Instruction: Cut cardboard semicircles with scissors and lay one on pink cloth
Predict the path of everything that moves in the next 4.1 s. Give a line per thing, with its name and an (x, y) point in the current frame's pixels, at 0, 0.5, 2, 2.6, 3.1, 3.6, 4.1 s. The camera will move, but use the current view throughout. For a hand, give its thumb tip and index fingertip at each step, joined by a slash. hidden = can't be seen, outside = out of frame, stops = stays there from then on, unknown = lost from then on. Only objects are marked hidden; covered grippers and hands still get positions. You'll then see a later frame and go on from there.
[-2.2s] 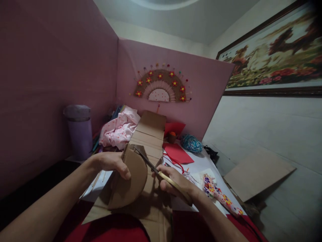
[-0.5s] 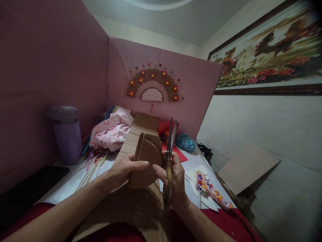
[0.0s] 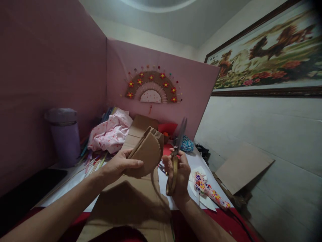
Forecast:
stack of brown cardboard semicircles: (146, 154) (150, 162) (149, 151) (147, 153) (147, 153) (146, 156) (144, 157)
left hand: (143, 165)/(146, 159) (144, 167)/(148, 163) (149, 149)/(149, 151) (133, 143)/(140, 150) (141, 147)/(141, 152) (141, 153)/(145, 155) (141, 156)/(145, 156)
right hand: (164, 154)/(171, 152) (162, 156)/(164, 149) (164, 147)/(166, 145) (159, 148)/(164, 146) (159, 150)/(164, 148) (159, 151)/(162, 150) (159, 151)/(163, 151)

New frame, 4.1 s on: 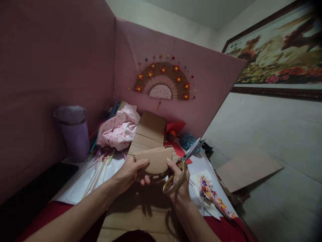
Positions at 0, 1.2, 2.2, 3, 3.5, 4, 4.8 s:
gold-handled scissors: (183, 163) (182, 153) (160, 176) (154, 169) (159, 164) (168, 160) (175, 165)
stack of brown cardboard semicircles: (153, 161) (151, 149) (127, 138) (129, 140) (134, 144) (144, 140) (154, 147)
left hand: (151, 161)/(154, 160) (154, 150)/(150, 141) (130, 142)/(126, 131) (131, 144)/(128, 133) (137, 147)/(135, 136) (147, 142)/(145, 134) (156, 151)/(153, 142)
right hand: (170, 158)/(173, 156) (167, 149)/(171, 147) (167, 173)/(150, 182) (160, 166)/(142, 171) (161, 159)/(147, 167) (166, 155)/(156, 160) (175, 162)/(165, 166)

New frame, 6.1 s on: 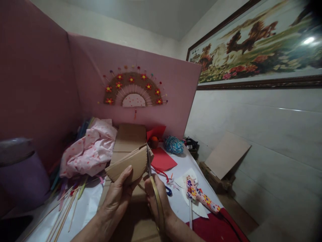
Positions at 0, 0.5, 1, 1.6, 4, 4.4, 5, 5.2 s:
gold-handled scissors: hidden (151, 179) (153, 178) (156, 177) (156, 172) (158, 172) (155, 170) (154, 173)
left hand: (132, 170)/(128, 160) (131, 171)/(128, 161) (132, 171)/(130, 162) (133, 171)/(128, 159) (126, 167)/(124, 161) (126, 167)/(124, 160) (137, 177)/(137, 169) (136, 174)/(136, 167)

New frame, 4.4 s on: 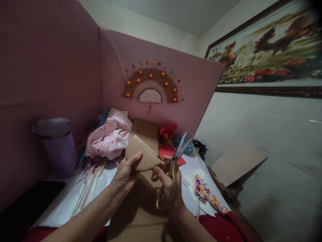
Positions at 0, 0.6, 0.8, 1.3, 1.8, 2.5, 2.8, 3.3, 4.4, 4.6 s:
gold-handled scissors: (173, 163) (172, 161) (170, 164) (161, 174) (174, 164) (168, 162) (168, 164) (169, 165) (181, 151) (181, 152)
stack of brown cardboard semicircles: (142, 155) (149, 159) (148, 159) (146, 158) (144, 158) (145, 160) (144, 161) (146, 158) (154, 175) (154, 176)
left hand: (144, 155)/(141, 148) (155, 164)/(154, 158) (153, 162)/(153, 156) (153, 162)/(152, 163) (146, 155)/(144, 152) (147, 159)/(147, 157) (146, 159)/(145, 157) (150, 156)/(147, 153) (157, 178)/(160, 164) (157, 179)/(160, 165)
right hand: (156, 166)/(164, 158) (159, 164)/(166, 160) (158, 168)/(164, 160) (154, 178)/(161, 163) (162, 167)/(168, 159) (156, 167)/(161, 159) (156, 167)/(162, 161) (156, 170)/(163, 161) (166, 154)/(172, 147) (166, 155)/(172, 148)

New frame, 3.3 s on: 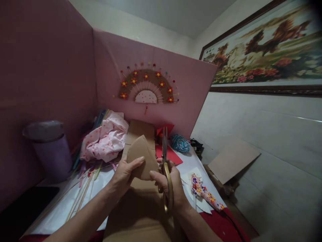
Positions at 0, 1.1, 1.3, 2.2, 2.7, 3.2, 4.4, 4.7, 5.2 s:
gold-handled scissors: (165, 165) (176, 151) (176, 152) (164, 166) (164, 168) (156, 178) stops
stack of brown cardboard semicircles: (142, 159) (150, 176) (150, 176) (141, 162) (140, 157) (125, 146) (127, 149) stops
left hand: (146, 157)/(143, 154) (152, 178)/(156, 164) (153, 179)/(156, 165) (145, 159)/(144, 158) (144, 158)/(141, 146) (127, 146)/(124, 140) (131, 148)/(127, 144) (131, 148)/(128, 144) (132, 149)/(130, 145)
right hand: (152, 171)/(159, 161) (161, 154)/(167, 147) (161, 156)/(167, 148) (153, 170)/(155, 164) (152, 171)/(156, 164) (151, 193)/(151, 183) (146, 192)/(149, 185) (146, 192)/(149, 186) (145, 192)/(146, 182)

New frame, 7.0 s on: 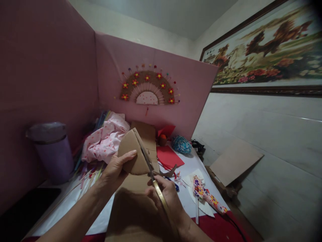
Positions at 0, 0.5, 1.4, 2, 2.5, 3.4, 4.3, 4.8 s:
gold-handled scissors: (153, 179) (154, 178) (164, 178) (169, 178) (168, 178) (167, 178) (169, 178) (171, 183)
stack of brown cardboard semicircles: (134, 153) (132, 153) (155, 152) (154, 154) (150, 152) (150, 155) (156, 163) (157, 162)
left hand: (137, 153)/(134, 148) (137, 153)/(134, 149) (159, 152)/(155, 147) (158, 153)/(154, 148) (155, 153)/(151, 148) (156, 155)/(153, 150) (161, 162)/(157, 158) (161, 162)/(157, 158)
right hand: (145, 186)/(149, 193) (147, 186)/(147, 182) unknown

